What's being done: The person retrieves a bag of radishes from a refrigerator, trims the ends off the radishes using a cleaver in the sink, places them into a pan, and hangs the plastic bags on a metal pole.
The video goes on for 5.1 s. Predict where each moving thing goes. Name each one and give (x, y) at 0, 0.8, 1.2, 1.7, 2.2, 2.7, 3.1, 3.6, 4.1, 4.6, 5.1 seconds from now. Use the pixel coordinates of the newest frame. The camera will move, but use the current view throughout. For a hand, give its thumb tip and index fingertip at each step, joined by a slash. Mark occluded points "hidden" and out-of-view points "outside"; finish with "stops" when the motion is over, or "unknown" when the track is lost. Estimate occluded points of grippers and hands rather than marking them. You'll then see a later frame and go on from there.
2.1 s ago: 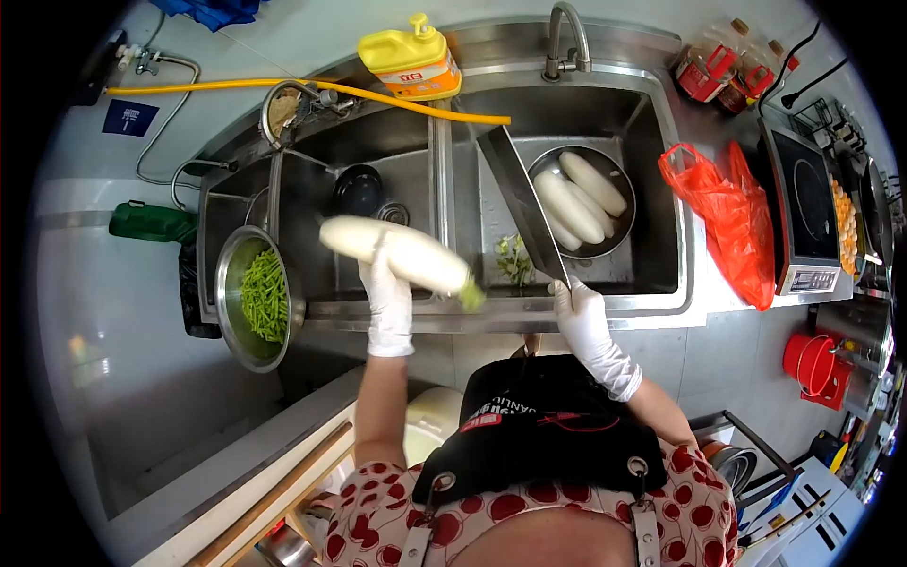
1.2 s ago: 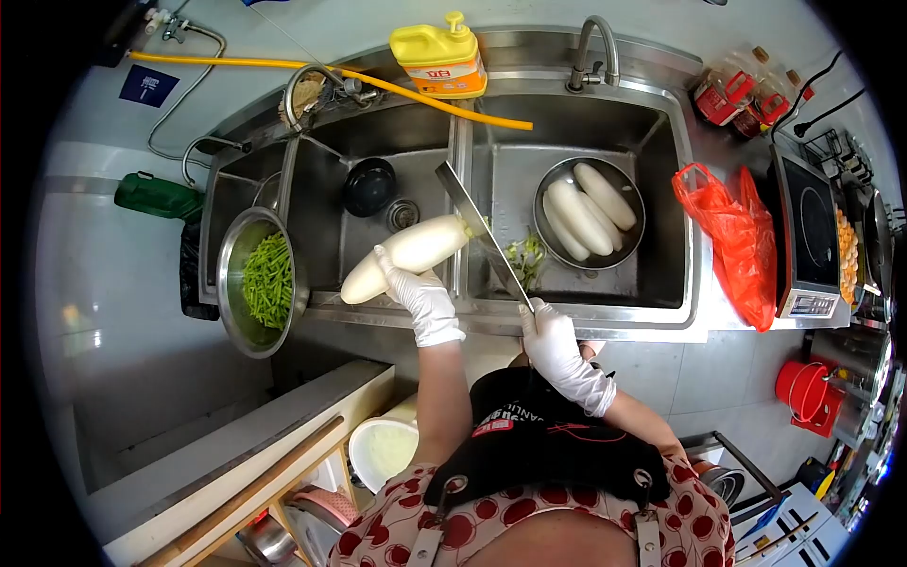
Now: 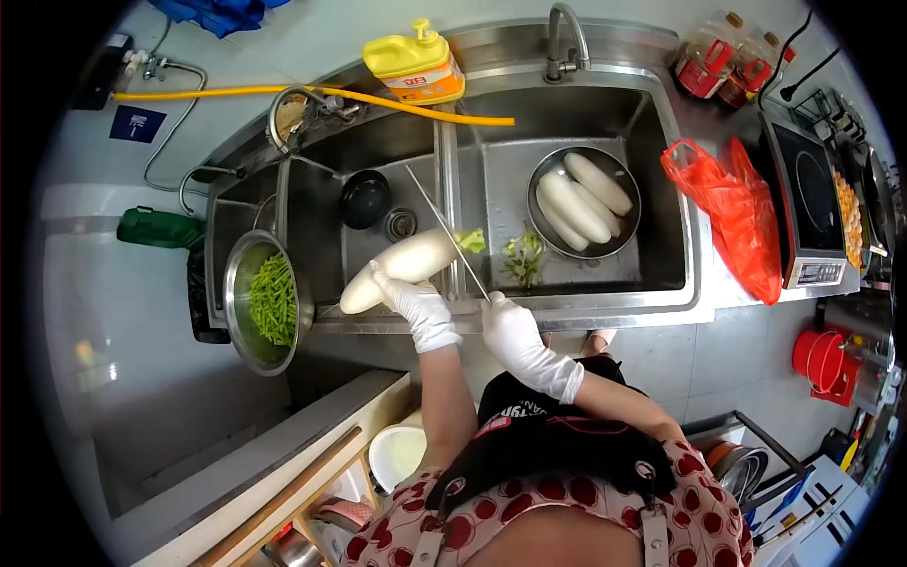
white daikon radish: (401, 268) (419, 251) (433, 248) (424, 256) (386, 249) (546, 217) (592, 190) (577, 209) stops
steel cleaver: (448, 234) (504, 211) (445, 238) (435, 250) (514, 229) (661, 225) (673, 247) (633, 249) (563, 273) (759, 234) (816, 212)
red plastic bag: (735, 217) (735, 217) (735, 217) (735, 217) (735, 217) (735, 217) (735, 217) (735, 217) (735, 217) (735, 217) (715, 220)
left hand: (372, 261)/(377, 258) (373, 253)/(397, 239) (389, 247)/(419, 224) (384, 259)/(410, 234) (342, 263)/(363, 243) (548, 187)/(541, 191) (612, 184)/(613, 194) (613, 192)/(609, 187) (505, 206)/(515, 200) (659, 219)/(661, 194) (679, 161)/(652, 133)
right hand: (484, 305)/(494, 309) (526, 290)/(534, 296) (529, 316)/(535, 314) (525, 326)/(528, 320) (544, 296)/(551, 304) (661, 300)/(661, 308) (684, 327)/(697, 324) (663, 317)/(675, 311) (623, 319)/(631, 317) (770, 305)/(781, 306) (818, 261)/(823, 269)

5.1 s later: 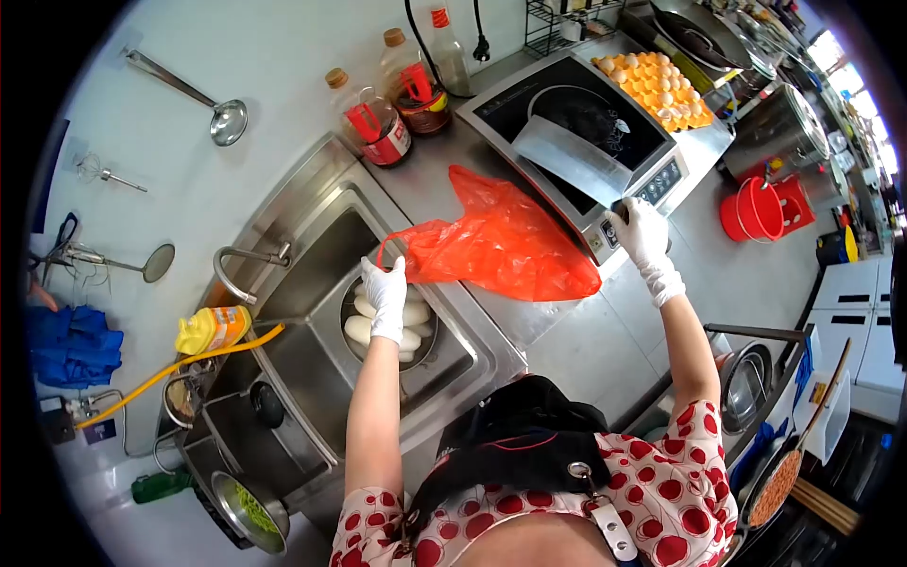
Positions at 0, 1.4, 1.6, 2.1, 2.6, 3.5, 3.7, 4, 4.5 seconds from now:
red plastic bag: (500, 245) (211, 531) (265, 464) (325, 500) (363, 507) (252, 458) (230, 431) (216, 445) (288, 430)
left hand: (397, 259)/(362, 256) outside (307, 526)/(290, 528) (305, 562)/(301, 552) (321, 542)/(325, 526) (262, 504)/(248, 503) (256, 498)/(243, 492) (209, 495)/(197, 495) (254, 474)/(247, 480)
right hand: (608, 214)/(625, 213) (177, 508)/(165, 503) (281, 459)/(272, 450) (325, 520)/(298, 507) outside (213, 530)/(213, 518) (179, 475)/(184, 474) (185, 538)/(200, 528) (276, 446)/(276, 438)

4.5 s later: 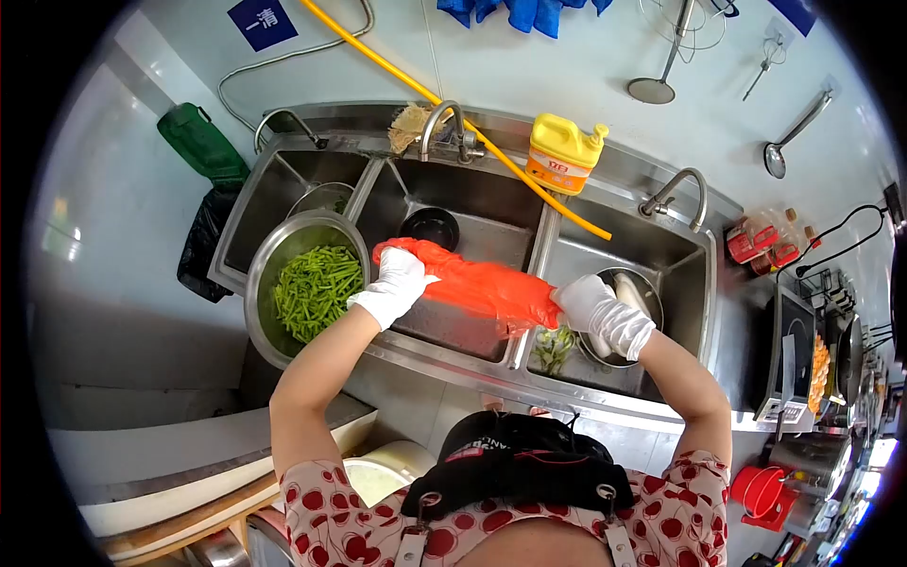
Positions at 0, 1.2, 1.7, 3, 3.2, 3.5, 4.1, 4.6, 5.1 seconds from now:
red plastic bag: (479, 288) (504, 265) (503, 260) (480, 325) (440, 452) outside outside outside outside
left hand: (435, 284)/(403, 275) (496, 265)/(505, 262) (444, 266)/(429, 249) (411, 414)/(385, 376) (444, 522)/(404, 503) outside outside outside unknown
right hand: (563, 311)/(566, 304) (506, 322)/(504, 314) (594, 238)/(595, 220) (581, 289)/(577, 260) (513, 434)/(495, 413) outside outside outside outside

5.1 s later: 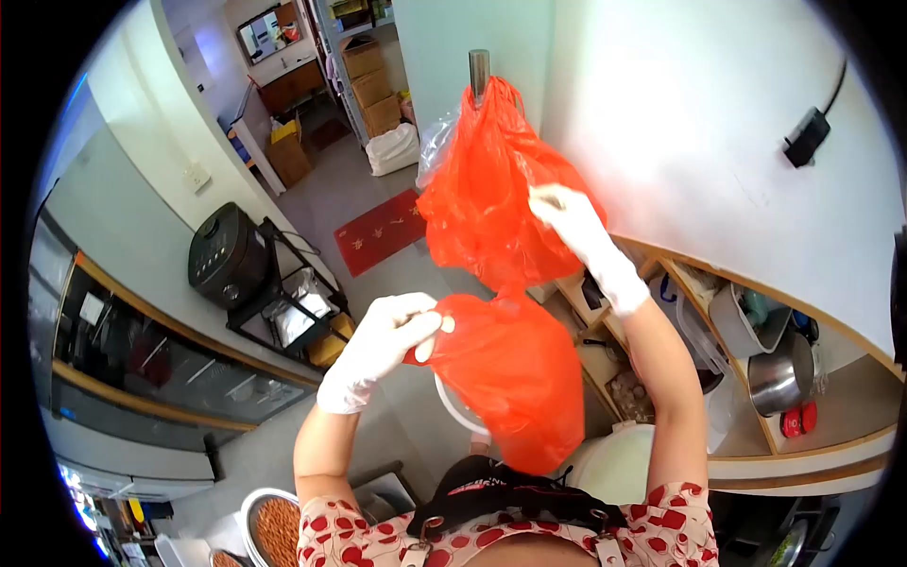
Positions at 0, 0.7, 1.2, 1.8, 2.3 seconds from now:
red plastic bag: (510, 371) (360, 249) (457, 149) (465, 136) (445, 178)
red plastic bag: (507, 198) (503, 156) (689, 278) (605, 192) (524, 199)
left hand: (437, 316)/(442, 327) (376, 216)/(380, 210) (499, 54)/(495, 56) (467, 73)/(463, 60) (454, 122)/(448, 101)
right hand: (533, 210)/(535, 201) (508, 70)/(508, 71) (709, 133)/(703, 134) (557, 67)/(556, 75) (515, 83)/(516, 88)

